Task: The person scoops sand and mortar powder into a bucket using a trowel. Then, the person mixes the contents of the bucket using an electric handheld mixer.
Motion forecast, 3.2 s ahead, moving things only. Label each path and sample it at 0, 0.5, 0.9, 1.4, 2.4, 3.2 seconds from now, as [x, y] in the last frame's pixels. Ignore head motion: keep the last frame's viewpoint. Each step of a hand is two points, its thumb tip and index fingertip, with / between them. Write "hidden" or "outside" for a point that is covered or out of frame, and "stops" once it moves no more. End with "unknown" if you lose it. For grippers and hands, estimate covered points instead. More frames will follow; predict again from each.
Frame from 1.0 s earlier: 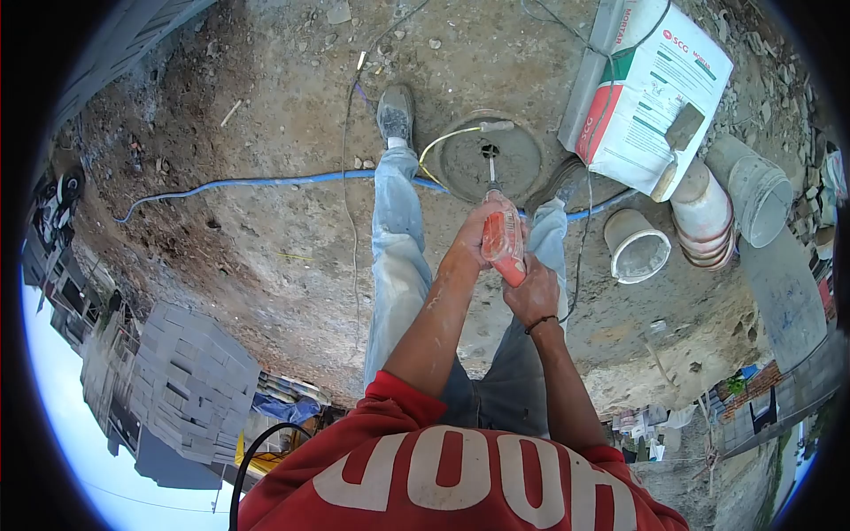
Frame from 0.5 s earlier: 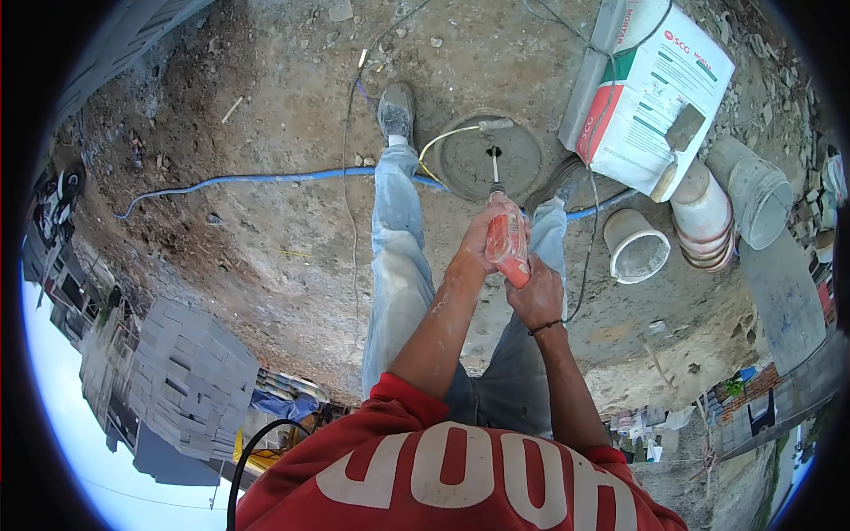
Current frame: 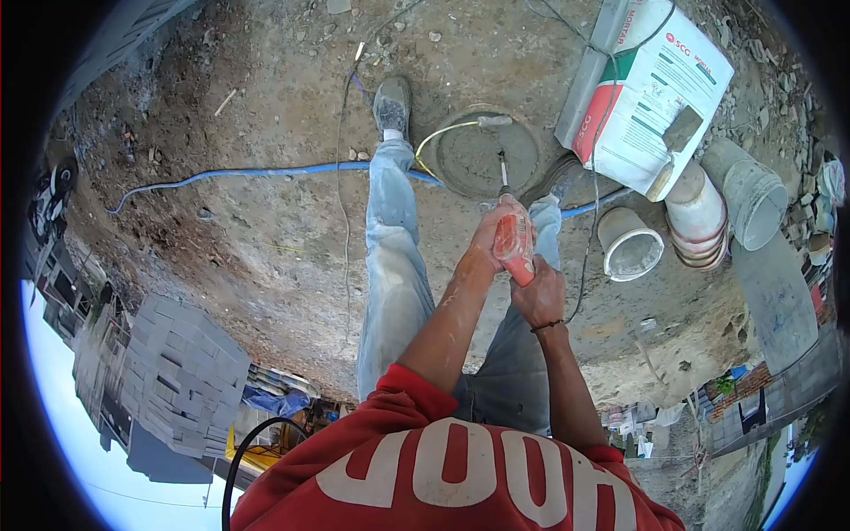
red electric handheld mixer: [513, 236] [514, 228] [508, 220] [501, 222] [492, 221] [486, 230]
left hand: [514, 203]/[521, 208] [517, 195]/[522, 199] [510, 185]/[514, 188] [501, 184]/[503, 186] [491, 179]/[494, 182] [483, 193]/[490, 197]
right hand: [518, 271]/[529, 264] [518, 261]/[531, 255] [513, 253]/[527, 246] [509, 254]/[522, 246] [501, 253]/[515, 244] [493, 265]/[506, 254]

